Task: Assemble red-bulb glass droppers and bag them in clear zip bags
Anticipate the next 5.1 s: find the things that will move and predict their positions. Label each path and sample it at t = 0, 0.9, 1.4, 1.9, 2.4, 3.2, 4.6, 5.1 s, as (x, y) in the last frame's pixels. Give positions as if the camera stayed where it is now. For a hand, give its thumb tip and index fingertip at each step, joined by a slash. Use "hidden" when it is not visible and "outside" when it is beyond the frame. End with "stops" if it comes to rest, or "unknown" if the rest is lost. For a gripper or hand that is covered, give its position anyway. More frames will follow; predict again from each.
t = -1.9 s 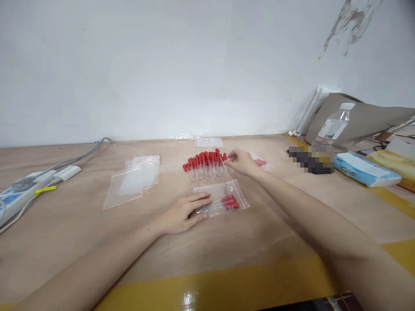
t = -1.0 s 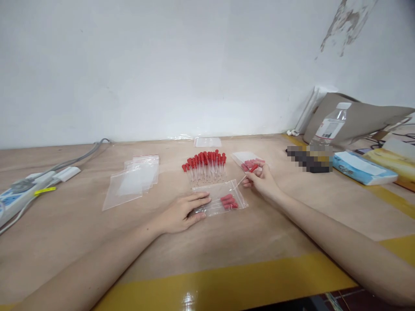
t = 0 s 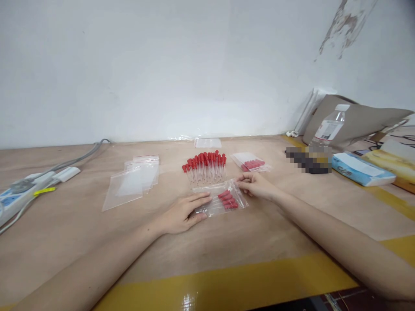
clear zip bag: (220, 198) (220, 198) (220, 198) (219, 198) (219, 199) (221, 196) (252, 162) (252, 162)
clear zip bag: (123, 190) (123, 190) (123, 190) (123, 190) (123, 190) (123, 190) (142, 174) (149, 162)
red-bulb glass dropper: hidden (250, 163) (238, 183) (225, 190) (216, 195) (215, 191) hidden hidden
red-bulb glass dropper: hidden hidden hidden hidden hidden hidden (225, 166) (233, 169)
right hand: (234, 184)/(236, 185) (251, 148)/(254, 151) (248, 169)/(252, 173) (234, 188)/(235, 184) (228, 187)/(227, 189) (229, 187)/(228, 187) (220, 161)/(222, 163) (238, 154)/(241, 153)

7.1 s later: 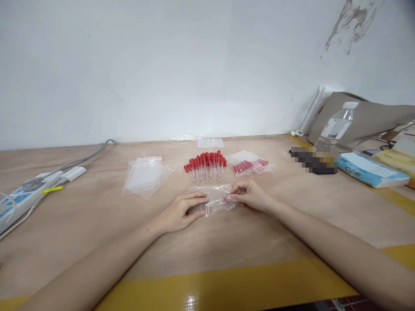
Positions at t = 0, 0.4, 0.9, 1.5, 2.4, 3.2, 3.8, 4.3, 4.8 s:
red-bulb glass dropper: hidden hidden hidden (228, 163) (252, 173) (223, 196) (217, 202) stops
red-bulb glass dropper: hidden hidden hidden hidden hidden hidden hidden (227, 157) (248, 177)
left hand: (204, 212)/(211, 200) (205, 212)/(211, 200) (202, 212)/(207, 202) (201, 211)/(208, 205) (202, 212)/(209, 206) (203, 211)/(210, 193) (203, 211)/(203, 206) (202, 212)/(208, 201) (203, 211)/(209, 199)
right hand: (227, 197)/(232, 199) (227, 199)/(229, 201) (231, 192)/(237, 190) (226, 156)/(225, 160) (255, 158)/(259, 158) (236, 197)/(239, 194) (229, 165)/(228, 165) (223, 149)/(222, 151) (252, 166)/(256, 170)

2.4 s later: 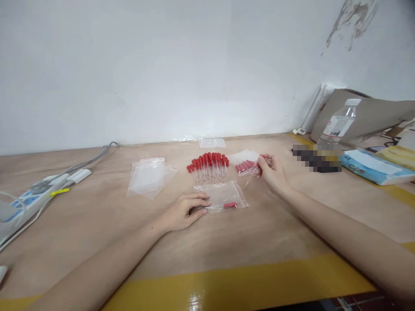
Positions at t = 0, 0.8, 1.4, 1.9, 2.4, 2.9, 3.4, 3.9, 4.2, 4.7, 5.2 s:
red-bulb glass dropper: (254, 172) (226, 196) (220, 201) (220, 201) (220, 201) (220, 201) hidden hidden hidden hidden hidden
red-bulb glass dropper: hidden hidden hidden (229, 157) (250, 176) (223, 194) (219, 198) (219, 198) (219, 198) hidden hidden
red-bulb glass dropper: hidden hidden hidden hidden hidden hidden hidden (228, 162) (240, 158) (246, 177) (238, 183)
left hand: (206, 211)/(213, 205) (206, 210)/(213, 193) (207, 210)/(206, 206) (206, 211)/(211, 201) (206, 211)/(212, 199) (206, 210)/(213, 194) (206, 210)/(208, 204) (206, 211)/(211, 202) (207, 211)/(212, 200) (206, 210)/(212, 198) (206, 210)/(211, 194)
right hand: (257, 157)/(261, 157) (239, 197)/(242, 193) (231, 165)/(230, 164) (225, 149)/(224, 151) (255, 165)/(259, 169) (235, 194)/(234, 192) (236, 165)/(234, 166) (224, 156)/(224, 158) (237, 149)/(236, 148) (251, 167)/(256, 170) (247, 173)/(252, 174)

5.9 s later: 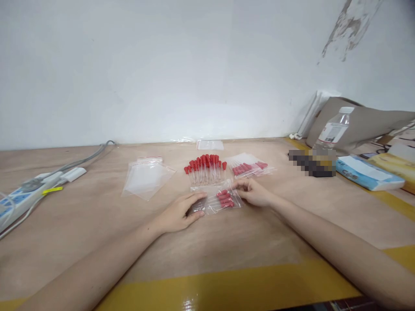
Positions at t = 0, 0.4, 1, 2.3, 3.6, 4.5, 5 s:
clear zip bag: (216, 198) (217, 198) (218, 198) (216, 198) (244, 167) (241, 165) (241, 165)
clear zip bag: (151, 181) (151, 181) (151, 181) (151, 181) (151, 181) (151, 175) (151, 170)
red-bulb glass dropper: hidden (226, 170) (251, 173) (214, 193) hidden hidden hidden
red-bulb glass dropper: hidden hidden hidden hidden hidden (223, 172) (232, 178)
left hand: (203, 213)/(209, 196) (203, 213)/(204, 205) (203, 213)/(209, 201) (203, 214)/(210, 196) (199, 204)/(205, 194) (158, 181)/(155, 184) (156, 174)/(155, 170)
right hand: (232, 192)/(229, 193) (222, 172)/(226, 162) (249, 168)/(257, 161) (224, 185)/(224, 187) (256, 162)/(261, 161) (224, 167)/(225, 170) unknown

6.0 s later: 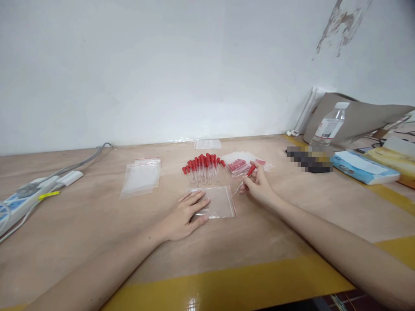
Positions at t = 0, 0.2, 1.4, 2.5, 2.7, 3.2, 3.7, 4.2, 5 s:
red-bulb glass dropper: (243, 181) (242, 182) (220, 203) (213, 209) (209, 212) stops
red-bulb glass dropper: hidden hidden hidden hidden hidden (224, 167) (233, 161) (239, 181) (213, 204)
left hand: (206, 219)/(211, 199) (206, 219)/(211, 199) (206, 214)/(210, 195) (207, 214)/(211, 197) (206, 214)/(210, 200) (202, 211)/(208, 200) stops
right hand: (241, 179)/(249, 162) (241, 179)/(248, 163) (228, 197)/(233, 204) (232, 185)/(236, 191) (229, 197)/(229, 194) (222, 161)/(224, 160) (230, 155)/(231, 149) (245, 173)/(247, 171) (226, 201)/(221, 200)

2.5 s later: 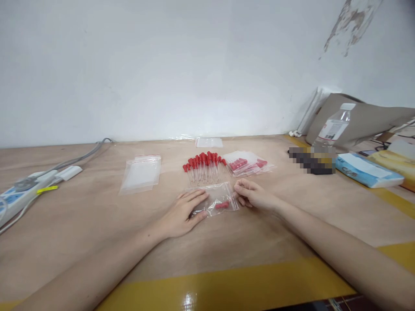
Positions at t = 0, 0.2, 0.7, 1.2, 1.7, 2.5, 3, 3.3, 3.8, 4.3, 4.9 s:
red-bulb glass dropper: hidden hidden (225, 166) (234, 160) (241, 180) (214, 203) (210, 204) stops
red-bulb glass dropper: hidden hidden hidden hidden hidden hidden hidden hidden (221, 166) (229, 156) (227, 190)
right hand: (233, 185)/(237, 191) (230, 196)/(230, 193) (223, 160)/(225, 159) (232, 154)/(233, 148) (247, 173)/(249, 171) (227, 200)/(221, 200) (227, 200)/(226, 202) (232, 168)/(229, 171) (220, 164)/(221, 164) (229, 155)/(229, 145) (238, 187)/(233, 182)

